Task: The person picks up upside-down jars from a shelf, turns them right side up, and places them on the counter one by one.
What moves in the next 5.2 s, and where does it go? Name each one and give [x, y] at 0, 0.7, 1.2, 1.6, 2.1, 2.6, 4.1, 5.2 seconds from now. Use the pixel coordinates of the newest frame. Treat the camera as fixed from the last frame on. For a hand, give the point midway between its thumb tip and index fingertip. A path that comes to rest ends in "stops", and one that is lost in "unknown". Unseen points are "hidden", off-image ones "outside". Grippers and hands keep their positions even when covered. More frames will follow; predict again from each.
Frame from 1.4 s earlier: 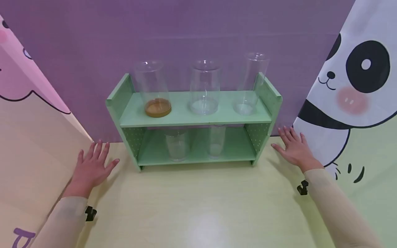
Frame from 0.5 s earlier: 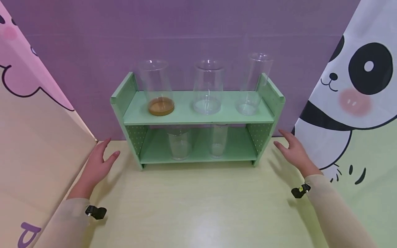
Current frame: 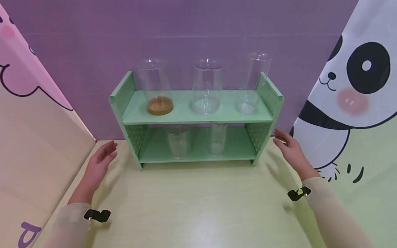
left hand: [112, 145] [117, 149] [117, 150] [118, 151] [133, 152] [159, 150] [169, 144] [172, 150]
right hand: [268, 133] [265, 134] [259, 131] stops

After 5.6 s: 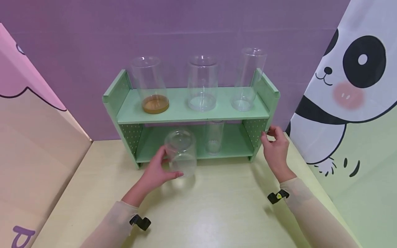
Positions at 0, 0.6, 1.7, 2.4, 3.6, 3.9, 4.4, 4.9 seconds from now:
short wide clear jar with clear lid: [182, 153] [188, 160] [204, 171] [204, 165] [203, 167] [198, 169] [198, 174] [198, 174]
left hand: [174, 158] [180, 164] [194, 173] [190, 174] [178, 163] [178, 158] [189, 157] [190, 157]
right hand: [257, 130] [245, 140] [201, 161] [206, 156] [214, 166] [209, 175] [201, 178] [200, 176]

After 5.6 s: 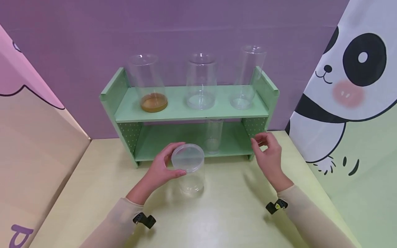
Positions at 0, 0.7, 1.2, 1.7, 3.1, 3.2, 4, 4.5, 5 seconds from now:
short wide clear jar with clear lid: [189, 172] [184, 171] [173, 168] [154, 165] [150, 168] stops
left hand: [182, 156] [176, 156] [164, 155] [145, 153] [140, 158] [139, 157] [108, 119] [112, 112] [113, 112]
right hand: [246, 138] [258, 121] [258, 122] [258, 122] [258, 123] [258, 123] [258, 123] [258, 123] [254, 134]

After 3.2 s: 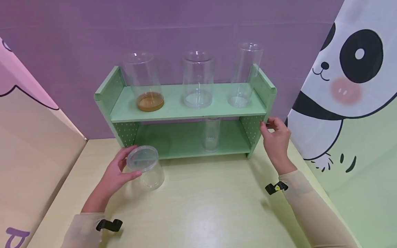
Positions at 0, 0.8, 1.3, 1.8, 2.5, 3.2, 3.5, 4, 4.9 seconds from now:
slim clear jar with clear lid: [212, 132] [212, 132] [212, 132] [212, 132] [212, 132] [212, 133] [214, 134] [210, 149] [197, 165]
left hand: [136, 158] [103, 119] [108, 112] [108, 112] [108, 113] [108, 113] [108, 113] [108, 113] [188, 148]
right hand: [256, 121] [255, 121] [255, 121] [251, 132] [209, 137] [206, 138] [206, 139] [206, 153] [193, 171]

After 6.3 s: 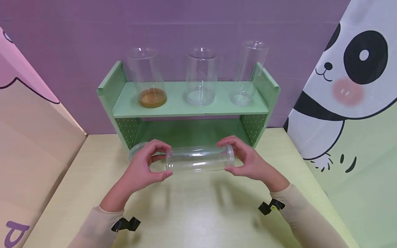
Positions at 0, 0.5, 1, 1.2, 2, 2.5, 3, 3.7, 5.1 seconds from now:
slim clear jar with clear lid: [200, 159] [206, 159] [208, 162] [206, 164] [204, 162] [205, 162] [204, 165] [201, 163] [173, 157]
left hand: [167, 159] [178, 171] [191, 178] [194, 178] [194, 174] [161, 143] [108, 116] [109, 105] [110, 106]
right hand: [216, 156] [221, 147] [210, 148] [204, 149] [202, 149] [202, 149] [202, 150] [197, 150] [169, 144]

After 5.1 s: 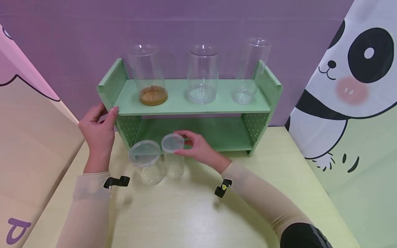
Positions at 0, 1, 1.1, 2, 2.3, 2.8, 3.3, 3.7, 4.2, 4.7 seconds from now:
left hand: [110, 104] [110, 105] [110, 104] [110, 105] [110, 104] [110, 105] [119, 108] [137, 84] [142, 78] [144, 83]
right hand: [170, 143] [171, 142] [175, 140] [265, 107] stops

